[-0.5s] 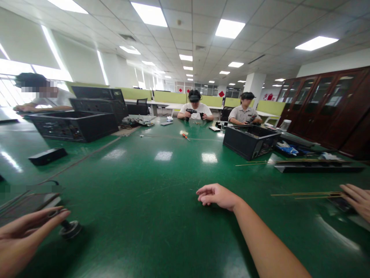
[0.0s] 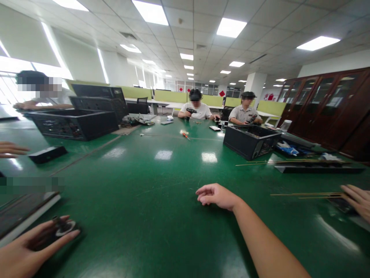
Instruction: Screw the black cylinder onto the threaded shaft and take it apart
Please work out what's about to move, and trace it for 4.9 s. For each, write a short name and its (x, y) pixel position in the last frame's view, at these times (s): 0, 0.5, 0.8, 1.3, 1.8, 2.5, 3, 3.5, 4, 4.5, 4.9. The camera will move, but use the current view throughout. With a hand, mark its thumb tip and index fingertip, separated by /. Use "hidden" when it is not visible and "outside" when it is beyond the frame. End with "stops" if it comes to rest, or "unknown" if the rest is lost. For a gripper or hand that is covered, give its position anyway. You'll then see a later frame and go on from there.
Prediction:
threaded shaft with round metal head: hidden (115, 193) (179, 185) (191, 197) (186, 195) stops
right hand: (200, 202)/(196, 195) (200, 202)/(196, 195) (201, 198)/(198, 190) (201, 200)/(195, 185) (200, 201)/(196, 196) stops

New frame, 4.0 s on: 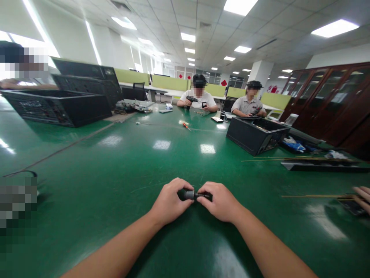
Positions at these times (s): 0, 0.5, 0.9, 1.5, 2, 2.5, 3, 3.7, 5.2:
small black cylinder: (205, 196) (205, 196) (205, 196) (207, 195) (208, 194) (209, 193) (210, 192) (211, 190) (221, 185)
left hand: (190, 199)/(193, 192) (190, 198)/(193, 192) (191, 198)/(193, 192) (189, 197)/(191, 190) (189, 196)/(191, 190) (188, 196)/(191, 189) (187, 195)/(190, 187) (187, 194)/(189, 187) (188, 193)/(189, 183)
right hand: (199, 199)/(198, 198) (198, 199)/(198, 197) (198, 198)/(198, 197) (200, 197)/(199, 196) (201, 196)/(200, 196) (202, 195)/(201, 195) (203, 194)/(202, 193) (204, 193)/(203, 192) (218, 188)/(214, 185)

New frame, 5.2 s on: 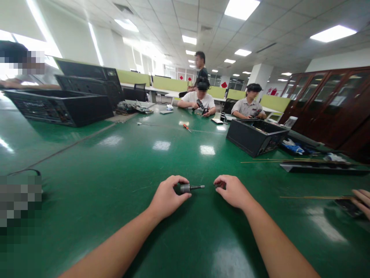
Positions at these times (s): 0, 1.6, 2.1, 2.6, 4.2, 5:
threaded shaft with round metal head: (186, 188) hidden hidden outside hidden hidden
small black cylinder: (221, 185) (216, 185) (216, 185) (198, 209) hidden hidden
right hand: (217, 188)/(213, 186) (212, 189)/(209, 186) (212, 190)/(209, 186) (200, 221)/(200, 204) (206, 213)/(204, 202) (205, 212)/(202, 202)

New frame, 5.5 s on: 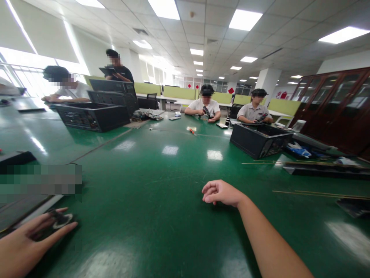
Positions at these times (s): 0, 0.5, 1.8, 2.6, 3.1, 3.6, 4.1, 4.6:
right hand: (205, 202)/(203, 194) (205, 199)/(203, 191) (200, 194)/(197, 188) (198, 194)/(195, 192) stops

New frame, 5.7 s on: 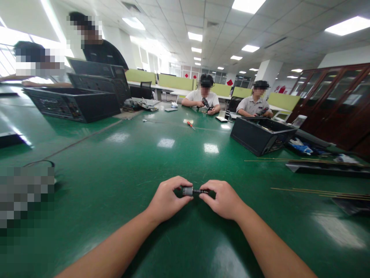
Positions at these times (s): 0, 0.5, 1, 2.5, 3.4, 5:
small black cylinder: (209, 193) (210, 192) (210, 191) (212, 188) (220, 182) (219, 183)
left hand: (191, 196)/(192, 188) (190, 196)/(192, 187) (189, 194)/(191, 186) (188, 193)/(190, 184) (189, 190)/(188, 177) unknown
right hand: (201, 196)/(199, 194) (201, 195)/(200, 194) (202, 194)/(201, 193) (205, 192)/(204, 191) (214, 183)/(213, 184) (212, 185)/(212, 185)

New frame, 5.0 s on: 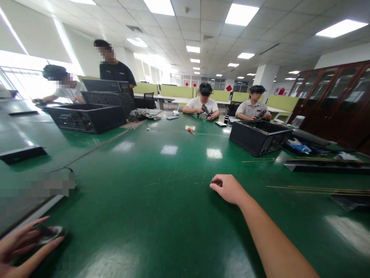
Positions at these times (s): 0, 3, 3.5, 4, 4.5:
threaded shaft with round metal head: hidden hidden hidden (97, 186) (190, 185)
right hand: (211, 185)/(211, 185) (208, 192)/(205, 189) (208, 192)/(205, 189) (208, 192)/(205, 189) (209, 192)/(205, 178)

